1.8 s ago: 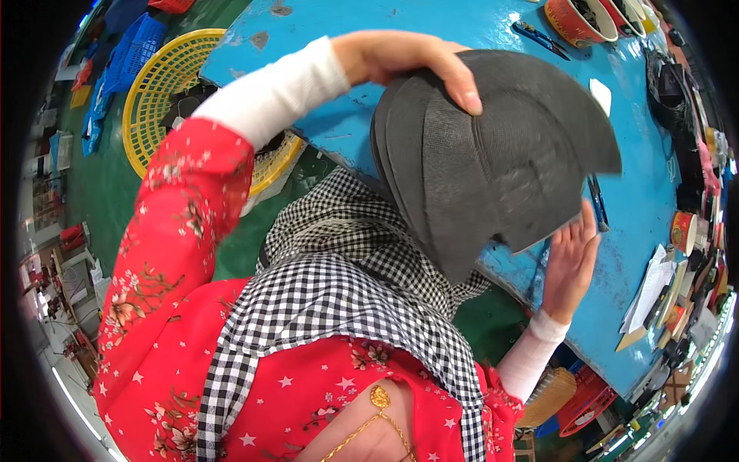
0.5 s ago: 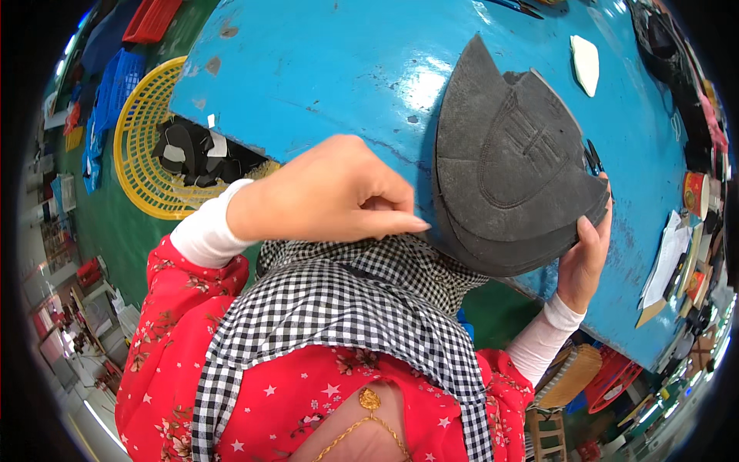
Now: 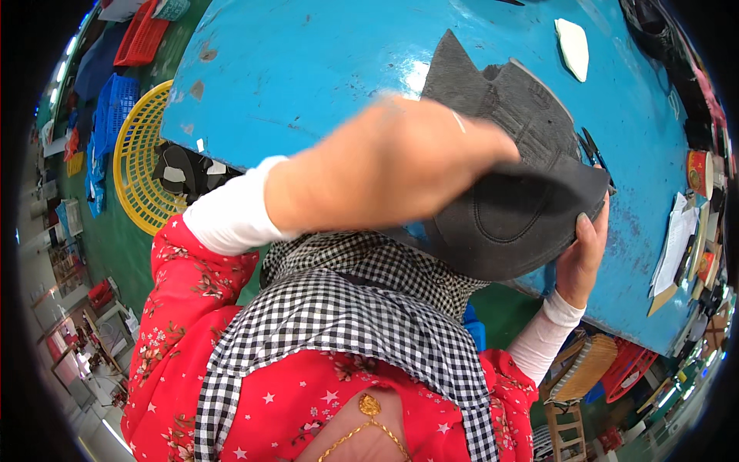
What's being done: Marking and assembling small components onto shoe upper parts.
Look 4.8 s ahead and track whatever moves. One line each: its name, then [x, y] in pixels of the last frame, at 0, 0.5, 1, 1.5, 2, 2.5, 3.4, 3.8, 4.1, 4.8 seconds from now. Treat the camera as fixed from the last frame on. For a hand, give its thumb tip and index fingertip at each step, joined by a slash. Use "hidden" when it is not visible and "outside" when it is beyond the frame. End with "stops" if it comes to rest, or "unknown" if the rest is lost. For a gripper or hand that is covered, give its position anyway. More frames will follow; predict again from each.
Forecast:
stack of black shoe uppers: [514, 219] [504, 194] [532, 216] [579, 166] [632, 173] [613, 171] stops
single black shoe upper: [514, 121] [499, 70] [486, 136] [433, 117] [431, 128] [461, 138] [458, 148] stops
left hand: [460, 169]/[496, 148] [419, 92]/[438, 66] [418, 154]/[423, 120] [379, 177]/[411, 168] [396, 200]/[428, 184] [408, 214]/[422, 199] [427, 255]/[411, 231] [430, 254]/[410, 227] [431, 250]/[412, 224] [424, 248]/[434, 230]
right hand: [582, 214]/[595, 171] [600, 228]/[590, 192] [583, 209]/[595, 174] [634, 214]/[633, 187] [671, 238]/[664, 216] [689, 188]/[689, 171] outside outside outside [634, 0]/[634, 3]

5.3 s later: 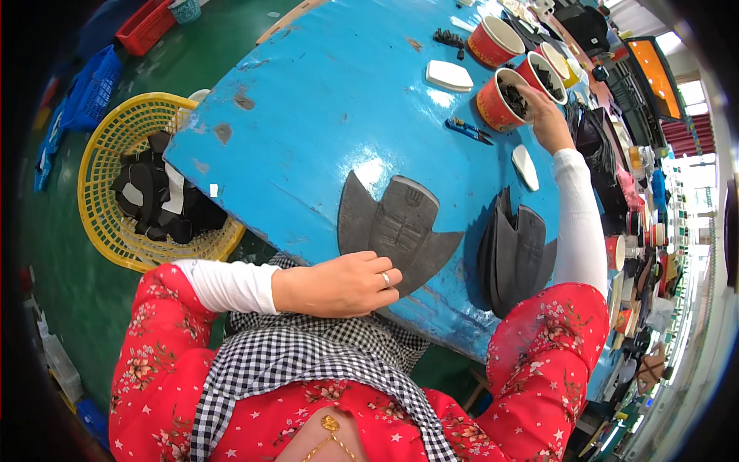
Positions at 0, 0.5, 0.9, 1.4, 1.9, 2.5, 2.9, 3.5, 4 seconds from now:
small bundle of black strips: hidden [524, 133] [382, 293] [367, 307] [376, 302] hidden hidden hidden [402, 278]
left hand: [369, 302]/[378, 293] [367, 303]/[384, 291] [373, 304]/[385, 299] [361, 315]/[372, 305] [364, 311]/[375, 300] [371, 257]/[378, 248] [380, 259]/[383, 249] [384, 254]/[384, 247] [392, 290]/[401, 272]
right hand: [533, 109]/[523, 88] [522, 136]/[512, 119] [378, 312]/[391, 271] [380, 316]/[387, 310] [388, 311]/[395, 305] [422, 244]/[426, 239] [419, 245]/[425, 239] [426, 242]/[439, 240] [403, 290]/[412, 275]

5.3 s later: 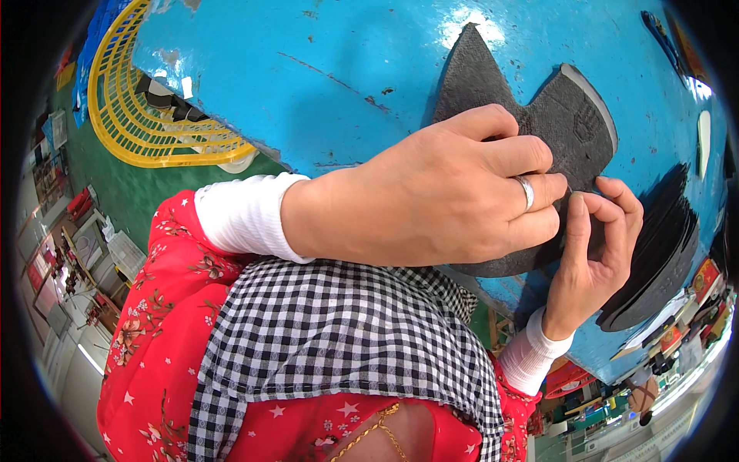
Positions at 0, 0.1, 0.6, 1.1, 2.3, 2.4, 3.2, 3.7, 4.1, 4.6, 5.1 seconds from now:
small bundle of black strips: hidden hidden hidden hidden [512, 252] [520, 234] [518, 239] [518, 242] [510, 252] [516, 236] [515, 216]
left hand: [513, 218]/[515, 207] [515, 217]/[516, 206] [487, 198]/[484, 185] [486, 200]/[490, 190] [493, 256]/[509, 246] [502, 241]/[515, 231] [498, 219]/[502, 211] [490, 251]/[508, 236] [483, 253]/[506, 241] [489, 238]/[512, 226] [490, 206]/[504, 194]
right hand: [572, 197]/[582, 201] [571, 194]/[583, 205] [585, 209]/[600, 214] [584, 205]/[595, 209] [527, 259]/[541, 259] [563, 236]/[572, 240] [565, 201]/[574, 203] [562, 234]/[579, 232] [505, 263]/[529, 254] [534, 240]/[546, 239] [564, 192]/[575, 187]

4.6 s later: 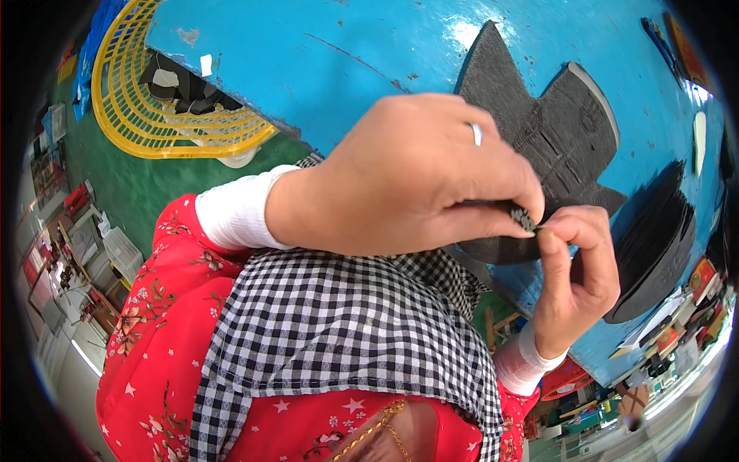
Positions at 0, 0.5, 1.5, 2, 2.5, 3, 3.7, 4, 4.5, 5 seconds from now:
small bundle of black strips: [522, 218] [521, 198] [516, 157] hidden hidden hidden [563, 81] [499, 139] [514, 133] [498, 116]
left hand: [496, 220]/[519, 208] [497, 191]/[510, 179] [495, 161]/[523, 160] [497, 161]/[510, 154] [463, 165]/[478, 160] [453, 149]/[461, 148] [578, 101]/[607, 89] [566, 108]/[569, 155] [536, 108]/[561, 128] [527, 105]/[542, 124]
right hand: [537, 226]/[549, 225] [564, 182]/[574, 178] [628, 216]/[640, 232] [575, 212]/[590, 218] [562, 204]/[578, 208] [549, 198]/[567, 199] [707, 174]/[709, 168] unknown

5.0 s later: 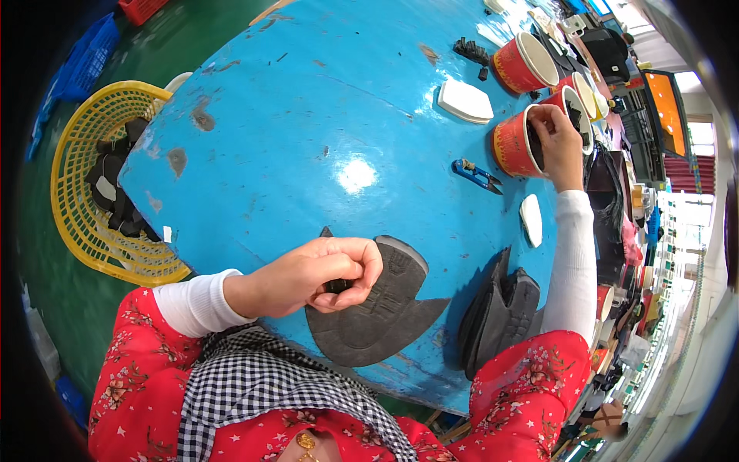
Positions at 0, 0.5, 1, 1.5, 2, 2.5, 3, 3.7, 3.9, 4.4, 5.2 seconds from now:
small bundle of black strips: [337, 285] [336, 283] [337, 290] hidden hidden hidden hidden hidden hidden [335, 276] [333, 387]
thick block of black strips: hidden hidden hidden hidden hidden hidden [546, 64] [553, 65] [550, 59] [474, 243] [391, 406]
left hand: [355, 274]/[363, 284] [357, 270]/[363, 281] [359, 280]/[367, 289] [357, 284]/[365, 293] [357, 291]/[365, 302] [359, 300]/[364, 311] [363, 287]/[369, 298] [372, 279]/[380, 290] [368, 280]/[374, 291] [381, 299]/[417, 273] [364, 415]/[367, 410]
right hand: [531, 125]/[532, 112] [532, 125]/[532, 115] [565, 135]/[553, 129] [584, 118]/[585, 112] [538, 62]/[534, 57] [538, 60]/[539, 60] [548, 63]/[543, 56] [558, 66]/[553, 58] [556, 65]/[550, 54] [470, 268]/[475, 222] [362, 415]/[393, 393]

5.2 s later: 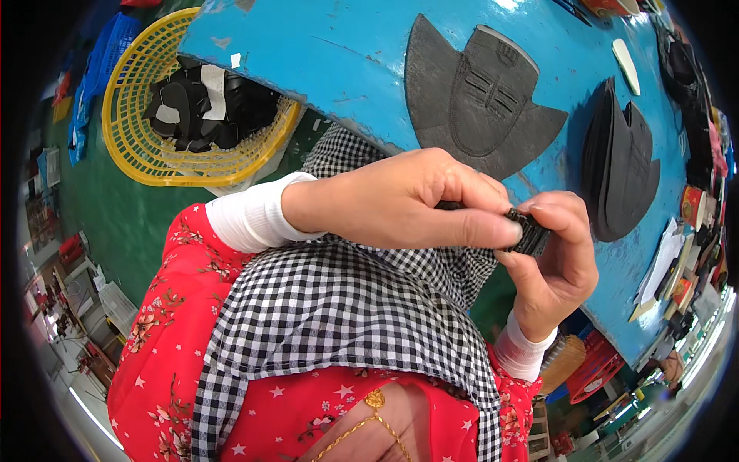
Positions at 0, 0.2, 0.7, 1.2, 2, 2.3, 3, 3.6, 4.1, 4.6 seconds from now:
small bundle of black strips: [448, 206] [447, 213] [446, 212] [438, 203] [437, 193] [437, 187] [434, 172] [440, 185] [450, 205] hidden
thick block of black strips: [527, 232] [518, 238] [512, 250] [516, 250] [503, 247] [505, 240] [534, 242] [526, 246] [524, 238] [519, 240]
left hand: [492, 244]/[490, 247] [488, 262]/[479, 256] [490, 257]/[508, 239] [495, 242]/[495, 243] [490, 234]/[483, 236] [486, 234]/[485, 229] [495, 206]/[498, 212] [491, 227]/[489, 203] [461, 214]/[511, 192] [469, 203]/[479, 210]
right hand: [485, 253]/[530, 207] [482, 263]/[523, 221] [465, 269]/[501, 218] [470, 262]/[523, 227] [474, 250]/[518, 225] [476, 245]/[519, 222] [489, 255]/[547, 223] [464, 248]/[501, 211] [495, 254]/[528, 215] [482, 268]/[520, 217]

